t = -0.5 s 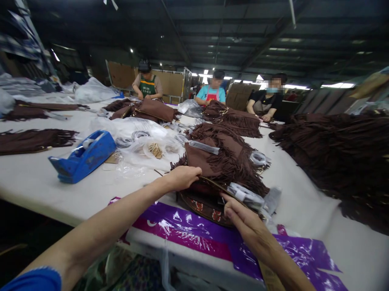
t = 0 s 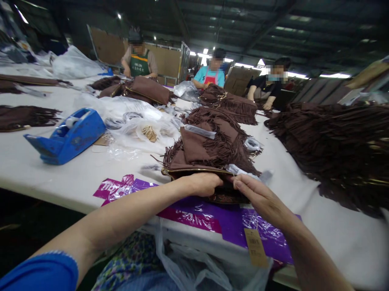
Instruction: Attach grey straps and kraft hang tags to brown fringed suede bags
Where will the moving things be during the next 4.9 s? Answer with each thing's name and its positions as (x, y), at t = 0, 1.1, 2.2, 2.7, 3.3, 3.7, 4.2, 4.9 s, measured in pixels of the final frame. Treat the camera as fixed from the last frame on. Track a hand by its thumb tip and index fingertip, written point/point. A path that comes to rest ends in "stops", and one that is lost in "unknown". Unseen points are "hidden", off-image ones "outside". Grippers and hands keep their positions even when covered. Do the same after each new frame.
brown fringed suede bag: (198, 171) (202, 171) (202, 173) (204, 173) (203, 171) (203, 175) (204, 178) (209, 179)
coiled grey strap: (242, 173) (242, 173) (242, 173) (242, 173) (242, 173) (242, 173) (263, 181) (295, 181)
kraft hang tag: (255, 247) hidden (263, 243) (258, 241) (257, 244) (258, 240) stops
left hand: (213, 188)/(221, 191) (222, 188)/(230, 182) (228, 186)/(235, 181) (230, 181)/(238, 177) (230, 182)/(239, 179) (232, 191)/(234, 196) (223, 172)/(231, 174) (243, 159)/(245, 163)

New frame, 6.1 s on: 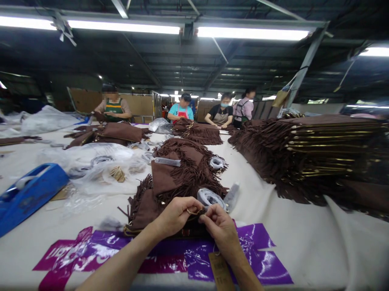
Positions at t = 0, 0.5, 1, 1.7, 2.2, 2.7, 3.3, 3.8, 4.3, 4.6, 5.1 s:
brown fringed suede bag: (164, 210) (164, 211) (162, 213) (160, 211) (160, 212) (160, 213) (160, 213) (168, 218) (176, 212) (178, 211) (176, 221)
coiled grey strap: (211, 199) (211, 200) (210, 199) (208, 199) (209, 200) (208, 200) (207, 201) (206, 198) (165, 237) hidden hidden
kraft hang tag: (221, 272) (220, 270) (220, 269) (218, 267) (219, 270) (219, 270) (219, 273) (219, 273) (223, 275) (226, 277) (231, 280)
left hand: (194, 211)/(203, 214) (198, 208)/(202, 213) (199, 214)/(201, 217) (199, 202)/(196, 206) (203, 217)/(203, 211) (202, 219)/(202, 214) (193, 214)/(195, 207) (167, 223)/(167, 228) (171, 193)/(169, 200) (172, 227)/(172, 232) (188, 236)/(187, 216)
right hand: (200, 216)/(209, 220) (199, 217)/(208, 221) (199, 217)/(208, 222) (209, 217)/(211, 211) (208, 217)/(206, 217) (205, 217)/(204, 224) (216, 229)/(208, 217) (214, 210)/(210, 209) (185, 239)/(177, 238) (187, 211)/(185, 200) (229, 238)/(219, 232)

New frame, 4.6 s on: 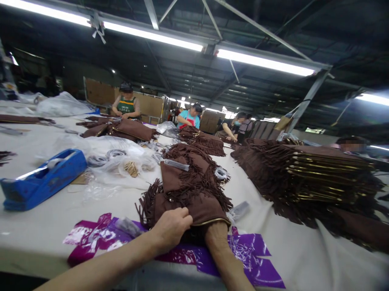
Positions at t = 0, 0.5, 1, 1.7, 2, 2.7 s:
brown fringed suede bag: (191, 210) (191, 218) (192, 215) (183, 220) (180, 223) (186, 219)
left hand: (186, 224)/(185, 228) (199, 234)/(198, 217) (178, 218)/(191, 216) (155, 220)/(169, 218) (121, 219)/(127, 216) (148, 225)/(153, 224)
right hand: (196, 212)/(195, 202) (236, 240)/(227, 234) (238, 230)/(229, 217) (183, 243)/(174, 246) (140, 232)/(129, 229) (149, 221)/(148, 225)

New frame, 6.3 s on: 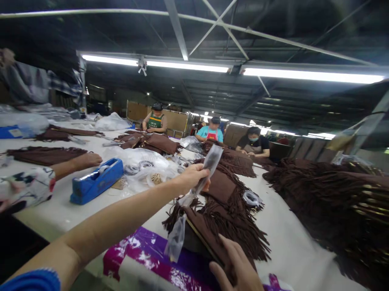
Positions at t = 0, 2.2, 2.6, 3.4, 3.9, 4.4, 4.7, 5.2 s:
brown fringed suede bag: (219, 230) (178, 197) stops
left hand: (213, 171)/(208, 175) (150, 191)/(153, 193) (150, 190)/(151, 192) (148, 190)/(149, 193) (145, 190)/(149, 192) (148, 190)/(157, 190) stops
right hand: (210, 262)/(213, 235) (170, 198)/(166, 202) (160, 190)/(159, 192) (154, 187)/(153, 184) (162, 185)/(161, 189) (164, 190)/(161, 193) (163, 189)/(162, 192) (158, 188)/(161, 187)

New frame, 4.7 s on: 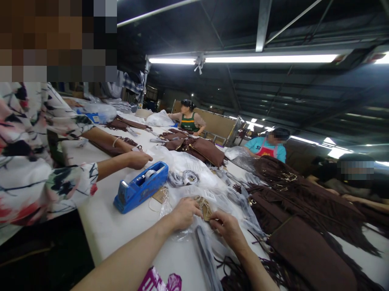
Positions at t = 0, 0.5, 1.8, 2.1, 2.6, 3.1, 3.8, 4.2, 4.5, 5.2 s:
kraft hang tag: hidden (205, 208) (252, 246) outside outside outside outside outside outside outside
kraft hang tag: hidden hidden hidden hidden hidden hidden outside (236, 255) (205, 192) (208, 213)
left hand: (193, 214)/(203, 220) (194, 215)/(202, 218) (196, 207)/(205, 209) (266, 244)/(281, 267) outside outside outside (227, 263)/(226, 265) (204, 195)/(205, 195) outside
right hand: (213, 220)/(210, 223) (205, 215)/(209, 214) (260, 251)/(259, 256) outside outside outside outside outside outside outside

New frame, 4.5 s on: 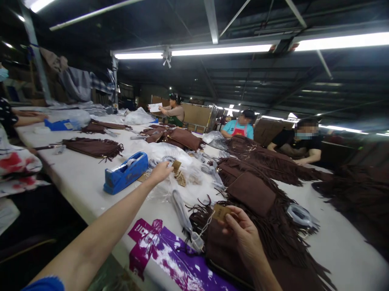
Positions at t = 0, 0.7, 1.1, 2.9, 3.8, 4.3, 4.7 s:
brown fringed suede bag: (261, 255) (261, 255) (261, 255) (246, 242) (264, 266) (264, 266) (262, 262)
kraft hang tag: (221, 213) (244, 220) outside hidden (226, 290) (225, 287) (219, 281)
kraft hang tag: (176, 167) (179, 181) stops
left hand: (173, 168)/(175, 169) (204, 224)/(199, 228) (211, 255)/(197, 254) (199, 254)/(200, 247) (194, 232)/(198, 238) (194, 229)/(198, 234) (195, 228)/(198, 232)
right hand: (226, 215)/(227, 209) (252, 220)/(251, 213) outside/(278, 284) unknown

